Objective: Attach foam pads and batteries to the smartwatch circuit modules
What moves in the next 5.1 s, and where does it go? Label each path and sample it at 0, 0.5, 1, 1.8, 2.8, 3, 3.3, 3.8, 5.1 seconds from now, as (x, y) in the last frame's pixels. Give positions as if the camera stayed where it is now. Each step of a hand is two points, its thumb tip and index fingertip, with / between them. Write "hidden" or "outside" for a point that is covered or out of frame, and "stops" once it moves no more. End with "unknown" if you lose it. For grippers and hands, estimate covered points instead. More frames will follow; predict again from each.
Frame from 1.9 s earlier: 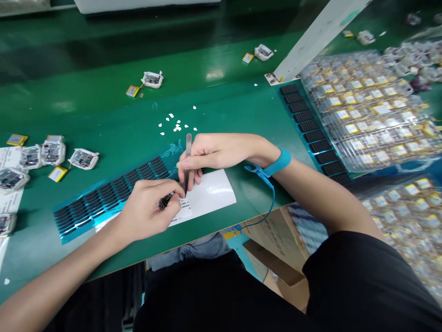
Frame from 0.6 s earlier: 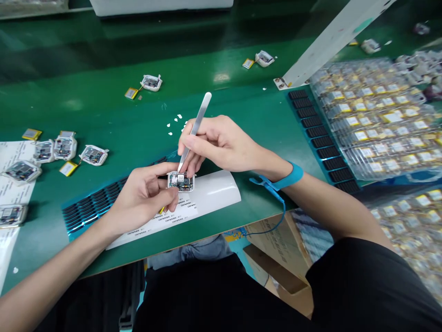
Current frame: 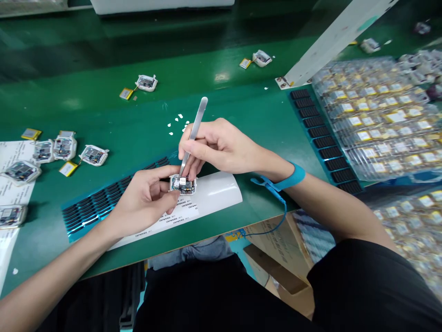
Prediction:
metal tweezers: (193, 136) (192, 137) (210, 111) (190, 130) (195, 161) (203, 142) (197, 144) (197, 181) (195, 219)
white smartwatch module with battery: (183, 184) (182, 186) (177, 182) (148, 168) (162, 178) (162, 180) (68, 137) (108, 151) (127, 176)
left hand: (215, 193)/(224, 183) (215, 194)/(217, 189) (209, 177)/(217, 169) (183, 160)/(188, 155) (195, 169)/(205, 169) (195, 175)/(208, 173) (134, 140)/(138, 130) (162, 145)/(160, 146) (177, 174)/(166, 178)
right hand: (209, 146)/(209, 157) (207, 150)/(210, 161) (223, 118)/(214, 135) (211, 138)/(210, 149) (212, 148)/(208, 151) (221, 132)/(209, 132) (219, 137)/(200, 130) (215, 165)/(194, 162) (205, 199)/(189, 191)

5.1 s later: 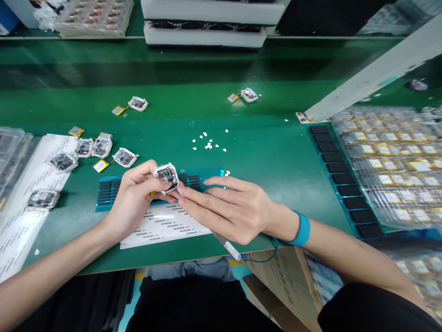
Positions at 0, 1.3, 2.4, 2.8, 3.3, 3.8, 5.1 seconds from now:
metal tweezers: (213, 228) (213, 205) hidden hidden (211, 227) (215, 227) (205, 216)
white smartwatch module with battery: (166, 177) (161, 171) (39, 108) stops
white smartwatch module with battery: (138, 103) (138, 103) (112, 109) (195, 179) (192, 197) (188, 192) (188, 199)
left hand: (201, 181)/(191, 183) (211, 175)/(201, 162) (163, 113)/(155, 107) (227, 166)/(204, 156) (212, 196)/(227, 180) (205, 185)/(218, 177) (217, 190)/(223, 185)
right hand: (224, 210)/(211, 200) (225, 188)/(210, 179) (221, 179)/(210, 167) (243, 175)/(223, 165) (237, 193)/(227, 191) (230, 200)/(220, 193) (233, 186)/(222, 178)

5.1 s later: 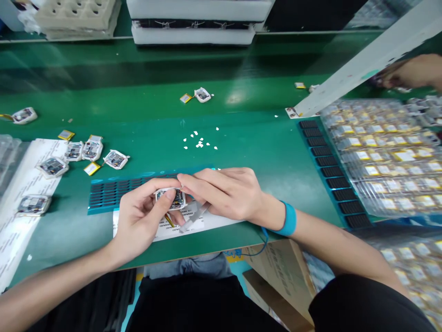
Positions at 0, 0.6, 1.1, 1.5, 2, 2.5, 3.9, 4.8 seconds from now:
metal tweezers: (195, 215) (210, 161) (195, 197) (193, 214) (202, 233) (205, 186) (210, 183) (220, 153)
white smartwatch module with battery: (171, 198) (171, 191) (171, 194) (174, 196) (166, 193) (174, 201) (179, 212) (184, 207)
left hand: (207, 189)/(213, 184) (204, 180)/(208, 178) (206, 184)/(201, 180) (214, 187)/(204, 177) (206, 190)/(202, 179) (212, 203)/(222, 183) (209, 206)/(217, 208) (215, 200)/(220, 204)
right hand: (222, 184)/(212, 177) (248, 149)/(230, 142) (223, 177)/(213, 175) (223, 186)/(212, 181) (222, 195)/(205, 179) (207, 202)/(220, 194) (222, 191)/(225, 206) (239, 147)/(239, 155)

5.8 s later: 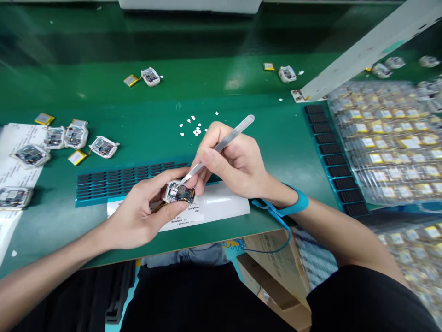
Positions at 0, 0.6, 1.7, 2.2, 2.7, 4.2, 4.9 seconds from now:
metal tweezers: (216, 150) (214, 148) (209, 148) (209, 164) (222, 150) (204, 199) (205, 188)
white smartwatch module with battery: (180, 194) (180, 192) (162, 164) (178, 176) (95, 135) (146, 158) (142, 155)
left hand: (215, 199)/(224, 171) (217, 198)/(227, 175) (188, 164)/(196, 155) (202, 177)/(215, 174) (154, 144)/(162, 146) (188, 156)/(179, 153) (195, 160)/(179, 149)
right hand: (228, 149)/(233, 158) (224, 150)/(232, 157) (225, 156)/(226, 163) (227, 160)/(219, 162) (231, 144)/(219, 138) (212, 188)/(202, 179) (213, 176)/(204, 167)

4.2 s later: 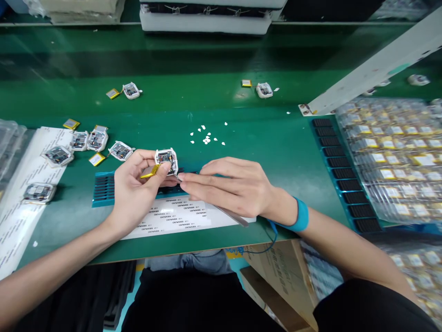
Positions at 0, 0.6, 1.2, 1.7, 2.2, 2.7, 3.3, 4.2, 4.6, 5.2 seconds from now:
metal tweezers: (214, 202) (215, 192) (204, 192) (200, 194) (207, 167) (205, 190) (212, 178) (211, 184) (206, 181) (212, 185)
white smartwatch module with battery: (166, 161) (164, 159) (79, 95) (77, 98) (72, 106) stops
white smartwatch module with battery: (131, 90) (131, 90) (131, 90) (98, 75) (181, 168) (178, 173) (178, 177) (179, 176) (178, 175) (184, 183)
left hand: (201, 161)/(193, 158) (207, 165)/(192, 154) (142, 93)/(137, 87) (159, 89)/(150, 87) (219, 160)/(216, 148) (216, 168)/(220, 157) (216, 171)/(217, 163) (216, 171)/(218, 163) (214, 167)/(213, 159) (214, 182)/(210, 174)
right hand: (222, 192)/(213, 183) (224, 181)/(216, 172) (223, 180)/(217, 171) (220, 182)/(215, 176) (230, 165)/(225, 158) (227, 171)/(218, 173) (226, 172)/(220, 166) (230, 167)/(221, 165) (233, 162)/(221, 158) (228, 182)/(220, 167)

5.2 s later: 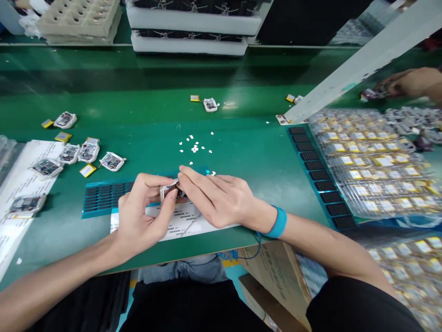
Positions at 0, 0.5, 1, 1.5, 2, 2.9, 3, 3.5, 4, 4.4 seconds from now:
metal tweezers: (201, 192) (206, 195) (220, 193) (222, 141) (207, 184) (207, 183) (209, 171) (214, 160) (212, 165) (208, 166)
white smartwatch module with battery: (171, 191) (170, 192) (175, 198) hidden hidden (194, 208) (186, 205) stops
left hand: (203, 188)/(199, 181) (202, 188)/(198, 186) (209, 197)/(207, 183) (214, 211)/(219, 213) (216, 212)/(218, 212) (218, 210)/(223, 210) (215, 203)/(221, 201) (223, 207)/(226, 201) stops
right hand: (216, 189)/(209, 174) (208, 187)/(205, 179) (220, 179)/(216, 188) (231, 130)/(228, 142) (224, 199)/(232, 207) (227, 190)/(228, 199) (229, 173)/(229, 183) (223, 165)/(223, 176) (220, 170)/(219, 179) (221, 167)/(219, 179)

